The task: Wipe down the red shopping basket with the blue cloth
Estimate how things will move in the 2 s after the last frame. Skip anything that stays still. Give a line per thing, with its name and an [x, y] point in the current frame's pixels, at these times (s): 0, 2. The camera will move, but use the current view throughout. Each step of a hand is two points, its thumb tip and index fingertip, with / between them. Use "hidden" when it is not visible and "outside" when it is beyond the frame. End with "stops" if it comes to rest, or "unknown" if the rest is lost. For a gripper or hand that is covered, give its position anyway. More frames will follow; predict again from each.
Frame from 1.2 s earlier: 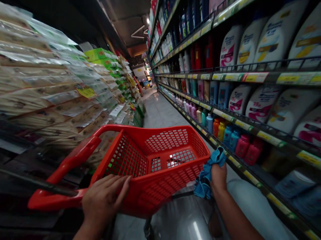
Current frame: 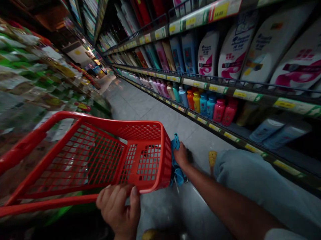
blue cloth: [176, 162] [189, 218]
right hand: [174, 147]/[173, 145] [171, 194]/[170, 193]

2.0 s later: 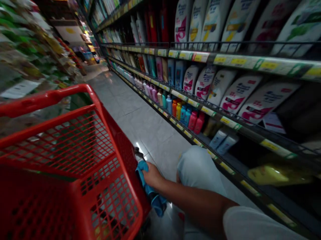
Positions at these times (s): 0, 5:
right hand: [140, 170]/[140, 169] [143, 183]/[144, 178]

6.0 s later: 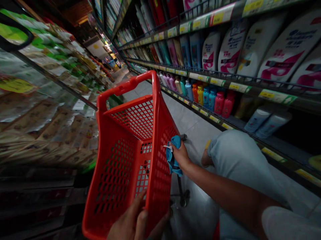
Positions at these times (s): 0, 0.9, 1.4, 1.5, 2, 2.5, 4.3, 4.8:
red shopping basket cart: [134, 159] [137, 144] [135, 141] [136, 141] [134, 135] [133, 132] [111, 166] [112, 183]
blue cloth: [174, 155] [178, 135] [178, 135] [180, 120] [183, 144] hidden [143, 85] [139, 118]
left hand: [145, 210]/[149, 194] [132, 190]/[129, 185] [122, 188]/[122, 183] [122, 188]/[123, 185] [150, 123]/[145, 128] [142, 129]/[139, 137] [105, 205]/[128, 205] unknown
right hand: [170, 140]/[172, 140] [178, 132]/[180, 126] [179, 125]/[182, 122] [181, 111]/[182, 110] [181, 129]/[183, 130] unknown

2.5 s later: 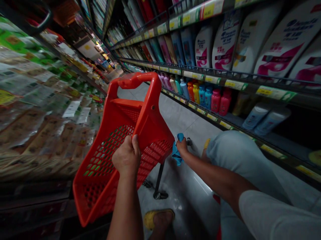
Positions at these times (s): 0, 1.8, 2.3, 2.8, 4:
red shopping basket cart: [125, 141] [94, 192] [94, 215] outside [96, 231]
blue cloth: hidden [128, 94] [125, 133] outside [144, 224]
left hand: [134, 138]/[133, 145] outside/[116, 237] unknown

